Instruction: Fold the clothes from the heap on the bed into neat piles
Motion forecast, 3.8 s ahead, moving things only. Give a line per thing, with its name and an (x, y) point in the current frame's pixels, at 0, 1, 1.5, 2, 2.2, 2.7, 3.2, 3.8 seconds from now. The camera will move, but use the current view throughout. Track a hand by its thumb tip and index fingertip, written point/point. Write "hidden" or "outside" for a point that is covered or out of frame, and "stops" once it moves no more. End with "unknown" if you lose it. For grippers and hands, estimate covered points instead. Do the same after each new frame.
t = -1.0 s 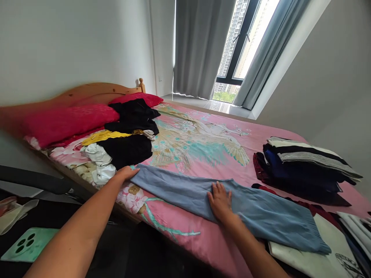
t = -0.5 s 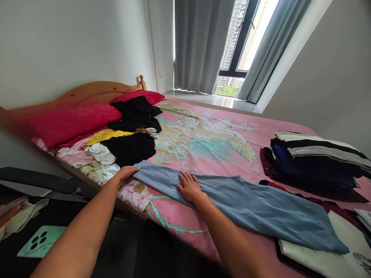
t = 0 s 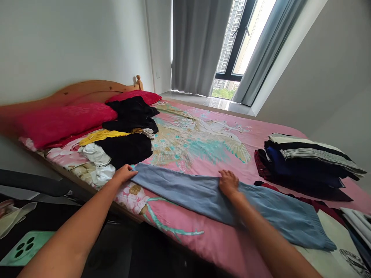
light blue pants: (232, 201) (212, 183) (214, 202) (277, 126) (255, 165) (222, 194) (225, 194) (225, 194)
right hand: (221, 179)/(218, 172) (263, 175)/(260, 174) (305, 236)/(271, 218) outside (297, 206)/(286, 193) (233, 210)/(228, 204) (222, 213)/(219, 204) (221, 213)/(219, 204)

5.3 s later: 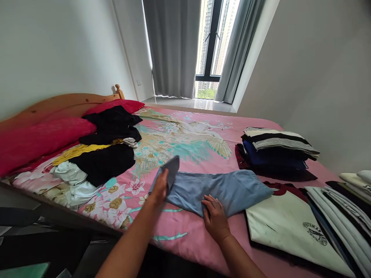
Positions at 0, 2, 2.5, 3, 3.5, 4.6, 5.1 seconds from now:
light blue pants: (212, 191) (213, 193) (213, 193) (213, 193) (217, 192) (180, 192) (180, 192)
left hand: (169, 169)/(174, 169) (182, 179)/(186, 174) (172, 181)/(169, 171) (192, 183)/(192, 175) (212, 190)/(208, 179) (201, 224)/(206, 226) (168, 194)/(164, 181)
right hand: (207, 210)/(202, 203) (154, 210)/(156, 197) (163, 216)/(161, 205) (274, 191)/(273, 192) (272, 184)/(271, 184) (180, 184)/(178, 180) (206, 219)/(208, 203)

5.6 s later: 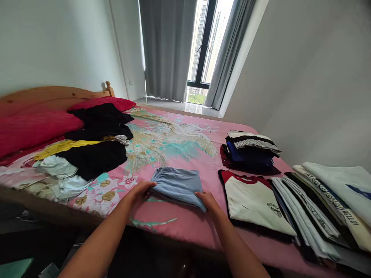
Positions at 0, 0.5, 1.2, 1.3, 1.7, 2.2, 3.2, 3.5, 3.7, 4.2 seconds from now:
light blue pants: (177, 186) (181, 205) (180, 206) (181, 206) (184, 179) (182, 196) (182, 196) (184, 206) (185, 212) (182, 221)
left hand: (159, 185)/(154, 188) (175, 196)/(181, 190) (163, 190)/(162, 186) unknown
right hand: (196, 194)/(196, 196) (193, 195)/(190, 187) (200, 190)/(199, 190) (200, 189)/(199, 187) (216, 192)/(214, 190) (194, 193)/(189, 187) (203, 205)/(202, 203) (217, 207)/(207, 203) (212, 215)/(201, 209) (199, 219)/(192, 214)

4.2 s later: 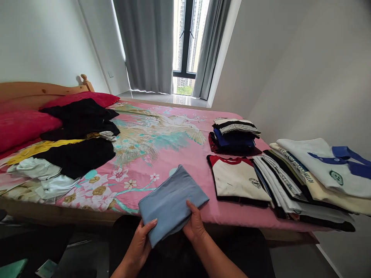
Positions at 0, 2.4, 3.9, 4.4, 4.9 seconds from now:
light blue pants: (172, 204) (234, 119) (236, 119) (236, 119) (236, 123)
right hand: (187, 199)/(181, 197) (247, 120)/(246, 120) (259, 123)/(257, 127) (257, 116)/(260, 114) (231, 124)/(237, 120)

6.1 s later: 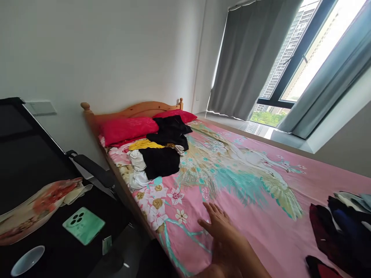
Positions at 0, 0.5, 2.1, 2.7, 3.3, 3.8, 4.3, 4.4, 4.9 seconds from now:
black shorts: (161, 161) (161, 161) (209, 203) (179, 173) (187, 182) (214, 245) (213, 241) (213, 241) (228, 268)
white garment: (137, 169) (137, 169) (158, 222) (154, 164) stops
right hand: (203, 221)/(206, 205) (206, 217)/(219, 206) (213, 218)/(214, 210) (213, 214)/(220, 205) (215, 213)/(220, 205) unknown

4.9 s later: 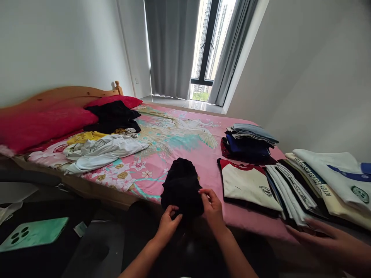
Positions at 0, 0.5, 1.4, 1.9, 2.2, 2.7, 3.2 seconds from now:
black shorts: (183, 188) (185, 189) (212, 189) (210, 159) (195, 161) (193, 176) (194, 176)
left hand: (181, 213)/(178, 209) (171, 204)/(173, 203) (154, 178)/(148, 165) (155, 156)/(155, 152) (168, 192)/(172, 188) (176, 208)/(179, 205) (174, 207)/(176, 203)
right hand: (203, 194)/(199, 191) (210, 172)/(207, 175) unknown

